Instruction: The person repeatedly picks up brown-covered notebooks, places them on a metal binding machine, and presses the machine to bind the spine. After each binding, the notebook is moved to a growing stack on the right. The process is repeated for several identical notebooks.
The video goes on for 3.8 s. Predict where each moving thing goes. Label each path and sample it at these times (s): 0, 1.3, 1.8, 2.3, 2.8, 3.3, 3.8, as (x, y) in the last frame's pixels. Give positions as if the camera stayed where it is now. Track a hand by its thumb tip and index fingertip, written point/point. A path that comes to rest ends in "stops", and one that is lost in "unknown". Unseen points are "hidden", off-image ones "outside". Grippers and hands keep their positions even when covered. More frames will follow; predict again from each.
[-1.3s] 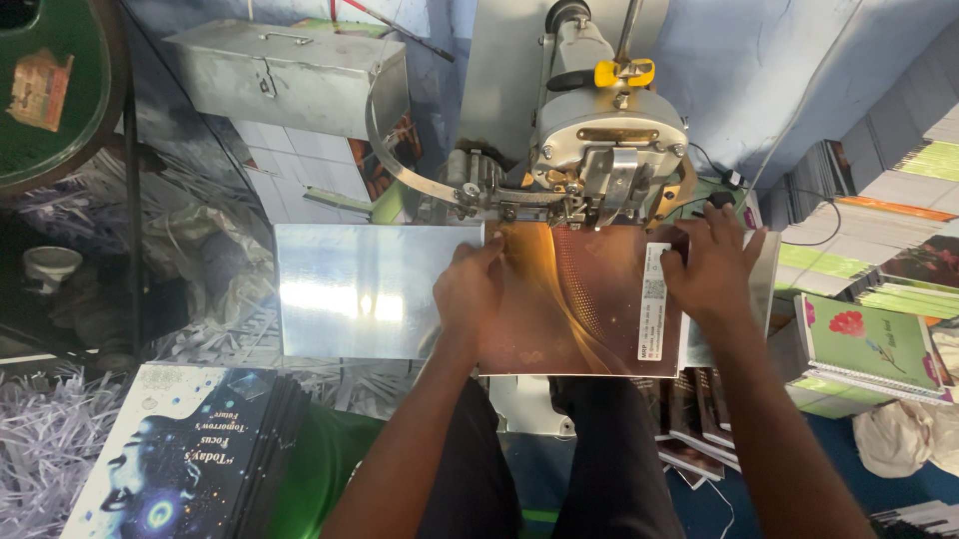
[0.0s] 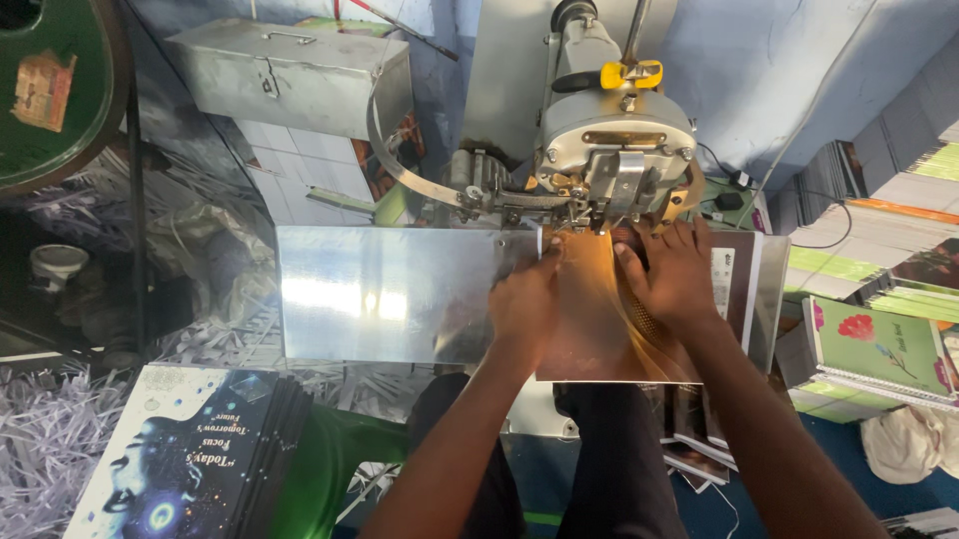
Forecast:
brown-covered notebook: (644, 305) (660, 309) (697, 308) (784, 297) (930, 217) (789, 287) (779, 284)
left hand: (553, 271)/(561, 251) (571, 277)/(573, 245) (607, 302)/(611, 255) (700, 323)/(697, 295) (781, 340)/(781, 318) (745, 281)/(755, 311) (706, 271)/(714, 292)
right hand: (622, 254)/(642, 222) (683, 284)/(673, 223) (728, 281)/(731, 229) (842, 300)/(867, 278) outside (772, 327)/(774, 303) (717, 334)/(742, 299)

